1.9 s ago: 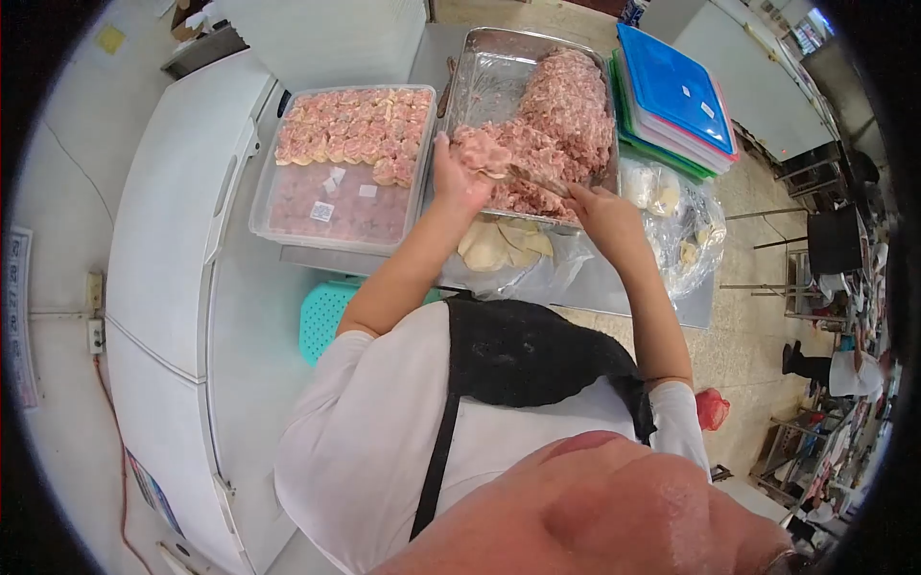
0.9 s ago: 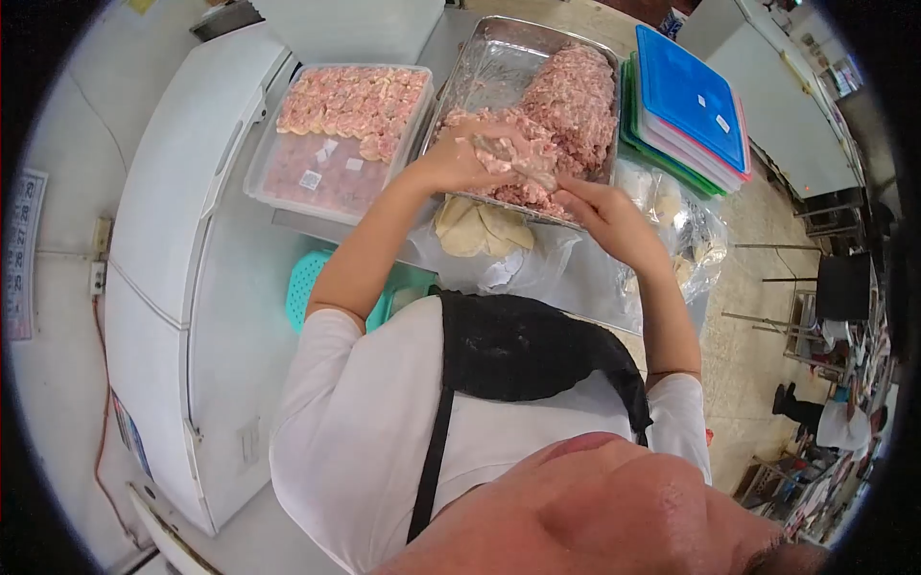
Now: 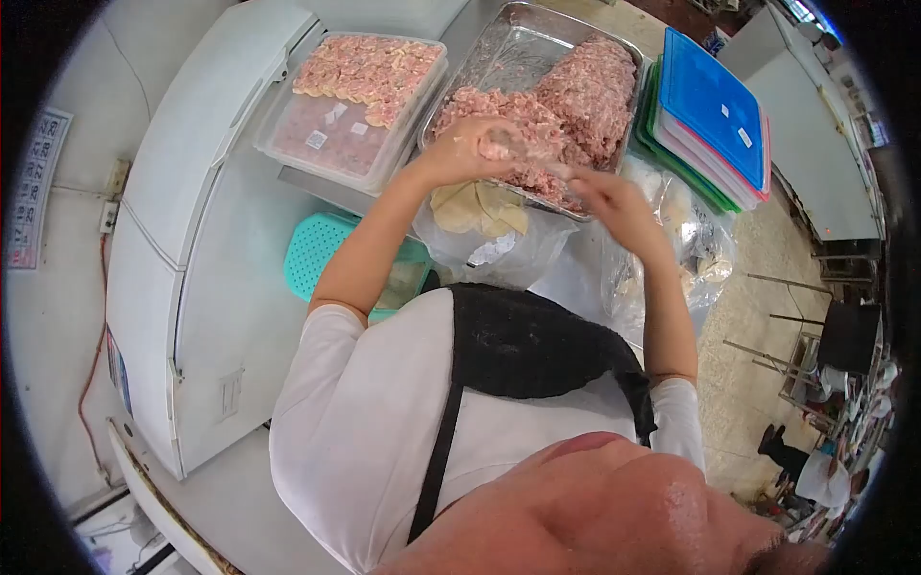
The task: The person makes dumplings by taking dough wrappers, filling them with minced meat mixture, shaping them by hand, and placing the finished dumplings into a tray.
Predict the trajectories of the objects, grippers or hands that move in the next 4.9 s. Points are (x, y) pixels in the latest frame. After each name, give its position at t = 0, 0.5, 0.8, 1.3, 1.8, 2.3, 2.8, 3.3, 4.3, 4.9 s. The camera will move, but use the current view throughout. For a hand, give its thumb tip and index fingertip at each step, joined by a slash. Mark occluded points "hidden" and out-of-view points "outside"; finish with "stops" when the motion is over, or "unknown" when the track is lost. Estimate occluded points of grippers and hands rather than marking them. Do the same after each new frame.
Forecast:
metal spreading knife: (544, 164) (494, 129) (386, 152) (515, 210) (536, 178) (557, 171) (567, 192) (509, 137) (537, 152) (502, 150)
round dough wrapper / meat dumpling: (497, 147) (431, 129) (370, 131) (346, 109) (368, 108) stops
round dough wrapper / meat dumpling: hidden hidden hidden hidden hidden (497, 213) (494, 201) (467, 192) (488, 187) (456, 120)
left hand: (513, 170)/(517, 138) (433, 157)/(445, 122) (372, 154)/(376, 121) (341, 125)/(341, 92) (368, 121)/(366, 76) (505, 223)/(513, 208) (485, 192)/(492, 190) (463, 186)/(476, 182) (486, 181)/(497, 175) (425, 85)/(474, 90)
right hand: (575, 187)/(570, 170) (537, 158)/(545, 138) (415, 177)/(425, 159) (512, 245)/(516, 234) (552, 213)/(547, 226) (563, 181)/(579, 188) (575, 192)/(591, 200) (513, 138)/(532, 144) (542, 147)/(532, 155) (534, 176)/(541, 162)

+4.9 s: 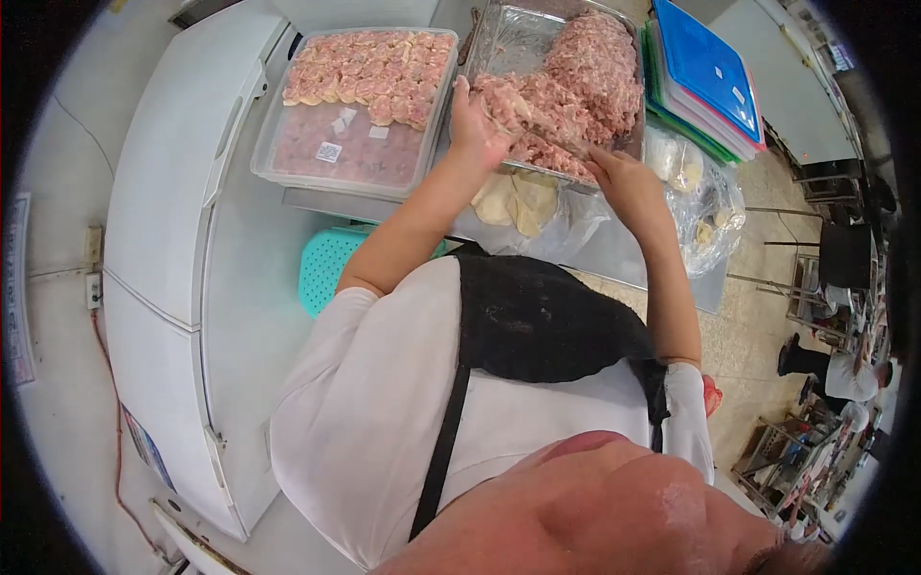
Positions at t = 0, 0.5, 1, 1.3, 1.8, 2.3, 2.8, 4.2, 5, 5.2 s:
metal spreading knife: (555, 139) (551, 126) (609, 157) (590, 153) (617, 145) (588, 112) (526, 136) (603, 153) (619, 161) (611, 180)
round dough wrapper / meat dumpling: (498, 112) (499, 103) (550, 126) (538, 143) (523, 117) (516, 102) (488, 111) (362, 112) stops
round dough wrapper / meat dumpling: hidden hidden hidden hidden hidden hidden hidden hidden (523, 188) (503, 172)
left hand: (460, 77)/(511, 79) (468, 65)/(508, 70) (580, 153)/(587, 112) (559, 162)/(555, 129) (560, 146)/(539, 99) (546, 127)/(528, 98) (495, 133)/(498, 88) (364, 127)/(354, 87) (523, 181)/(526, 176) (490, 153)/(493, 139)
right hand: (594, 164)/(594, 149) (595, 154)/(589, 137) (630, 176)/(618, 169) (612, 163)/(602, 148) (638, 159)/(634, 150) (623, 149)/(623, 125) (561, 168)/(565, 151) (631, 161)/(641, 170) (633, 166)/(635, 171) (626, 180)/(634, 184)

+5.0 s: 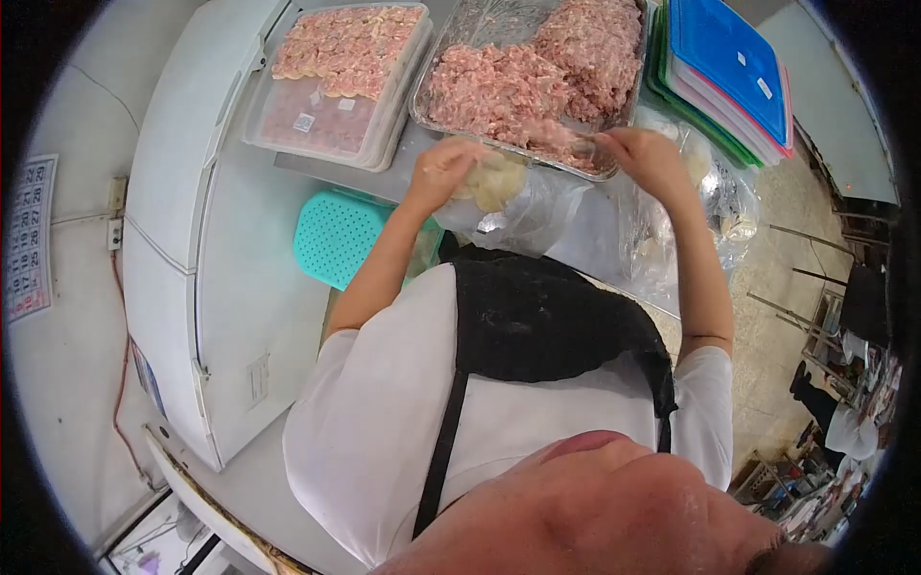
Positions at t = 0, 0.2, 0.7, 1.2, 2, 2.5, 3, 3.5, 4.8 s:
metal spreading knife: (584, 138) (576, 159) (500, 130) (487, 65) (521, 97) (510, 108) (539, 85) (490, 102) (553, 128)
round dough wrapper / meat dumpling: (472, 162) (449, 145) (402, 100) (476, 65) (492, 78) (460, 87) (480, 63) (462, 84) (469, 89)
left hand: (470, 154)/(478, 149) (434, 125)/(442, 111) (370, 90)/(380, 74) (413, 35)/(455, 24) (423, 51)/(473, 40) (399, 57)/(451, 47) (489, 82)/(484, 34) (456, 114)/(468, 75) (475, 117)/(478, 71)
right hand: (598, 145)/(607, 152) (592, 161)/(607, 167) (500, 135)/(522, 144) (496, 84)/(502, 66) (540, 110)/(542, 119) (555, 126)/(559, 112) (575, 124)/(569, 117) (519, 124)/(516, 106) (586, 144)/(588, 134)

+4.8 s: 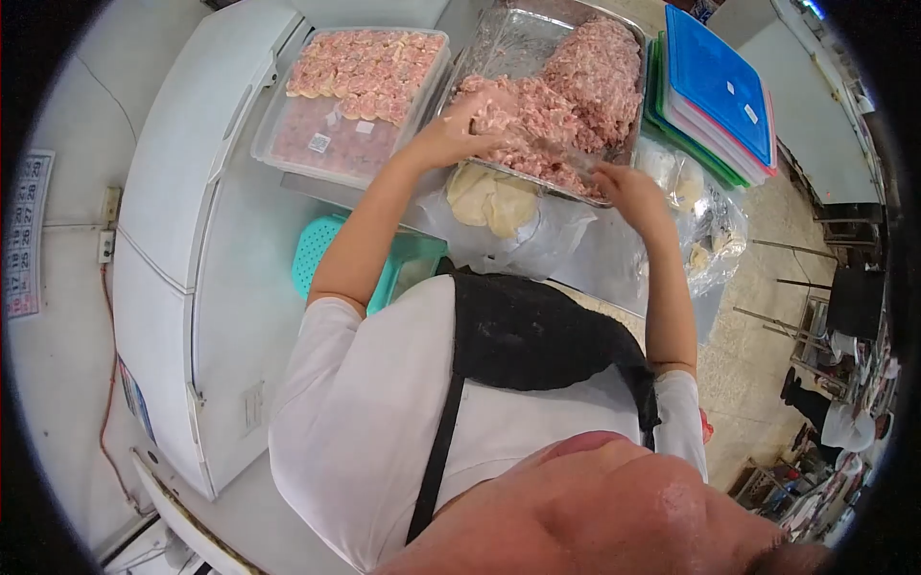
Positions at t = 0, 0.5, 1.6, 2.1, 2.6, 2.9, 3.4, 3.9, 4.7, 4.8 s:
metal spreading knife: (568, 160) (557, 146) (570, 214) (505, 149) (499, 154) (542, 133) (503, 129) (496, 130) (523, 135) (520, 124)
round dough wrapper / meat dumpling: (489, 119) (503, 132) (342, 106) stops
round dough wrapper / meat dumpling: hidden hidden hidden hidden (483, 204) (492, 199) (472, 186) (464, 189) (468, 106) (473, 105)
left hand: (502, 147)/(502, 102) (528, 158)/(524, 128) (327, 116)/(316, 81) (333, 122)/(327, 80) (488, 225)/(497, 210) (498, 220)/(502, 203) (471, 199)/(474, 182) (463, 188)/(467, 175) (426, 79)/(466, 83) (431, 77)/(479, 78)
right hand: (599, 174)/(599, 165) (597, 175)/(593, 162) (563, 248)/(562, 234) (527, 174)/(537, 169) (510, 152)/(527, 158) (547, 140)/(560, 142) (512, 133)/(524, 134) (502, 131)/(523, 136) (559, 161)/(563, 147) (556, 157)/(557, 142)

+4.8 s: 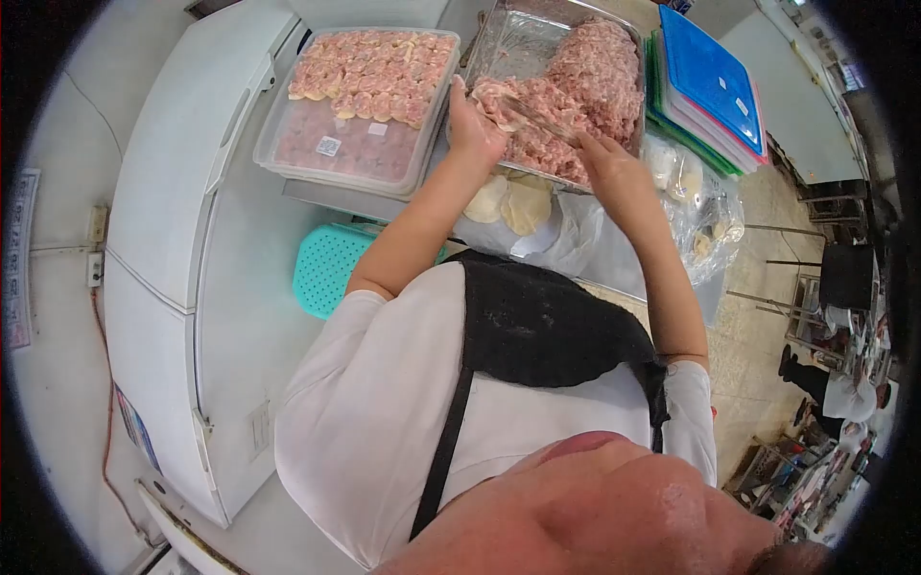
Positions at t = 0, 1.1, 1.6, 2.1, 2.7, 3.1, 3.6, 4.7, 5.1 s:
metal spreading knife: (547, 124) (594, 146) (608, 150) (502, 139) (436, 119) (570, 170) (525, 124) (535, 137) (528, 134)
round dough wrapper / meat dumpling: (494, 105) (554, 134) (529, 119) (458, 124) (305, 130) (313, 108) (318, 110) hidden hidden
round dough wrapper / meat dumpling: hidden hidden hidden hidden hidden (483, 202) (483, 202) (463, 150) (412, 98)
left hand: (451, 77)/(497, 78) (566, 149)/(559, 115) (542, 144)/(524, 94) (483, 154)/(475, 109) (330, 153)/(333, 113) (324, 117)/(310, 84) (391, 126)/(391, 99) (449, 132)/(454, 120) (392, 83)/(409, 73)
right hand: (582, 155)/(581, 141) (624, 160)/(610, 144) (640, 165)/(635, 155) (556, 166)/(554, 144) (472, 150)/(478, 127) (579, 200)/(576, 189) (559, 132)/(576, 139) (555, 144)/(561, 147) (547, 145)/(542, 147)

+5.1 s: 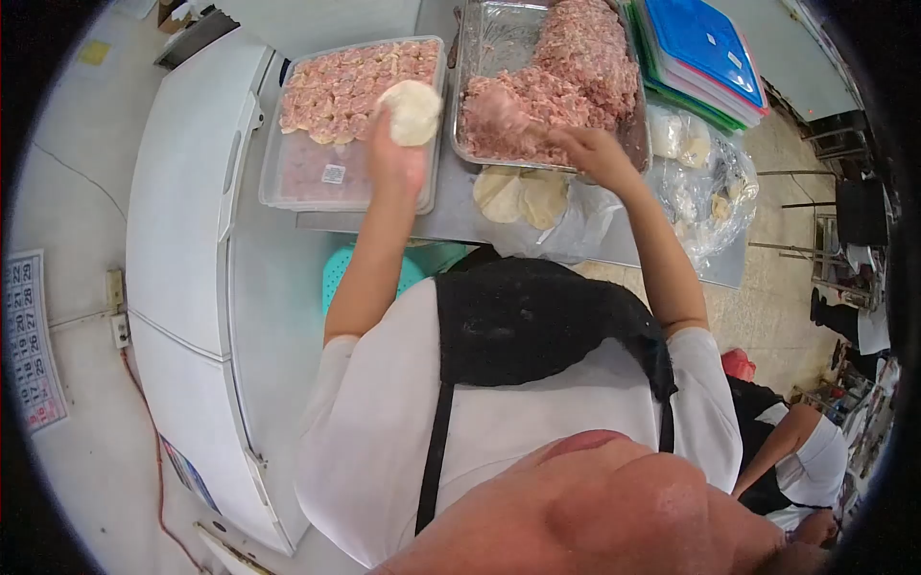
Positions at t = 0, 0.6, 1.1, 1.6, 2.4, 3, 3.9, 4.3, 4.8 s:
metal spreading knife: (532, 129) (539, 116) (574, 98) (602, 137) (581, 136) (411, 151) (570, 155) (582, 164) (606, 154)
round dough wrapper / meat dumpling: (409, 114) (503, 102) (502, 94) (568, 128) (534, 130) (374, 160) (278, 153) (299, 137) (305, 133)
left hand: (386, 103)/(400, 88) (451, 68)/(505, 74) (492, 80)/(500, 62) (591, 147)/(585, 121) (568, 150)/(547, 110) (397, 180)/(385, 150) (286, 156)/(269, 140) (309, 140)/(283, 110) (327, 143)/(314, 115)
right hand: (555, 138)/(550, 140) (574, 154)/(575, 137) (619, 138)/(611, 116) (648, 152)/(636, 137) (633, 155)/(623, 140) (458, 186)/(456, 169) (578, 201)/(582, 186) (591, 206)/(592, 188) (629, 161)/(631, 164)

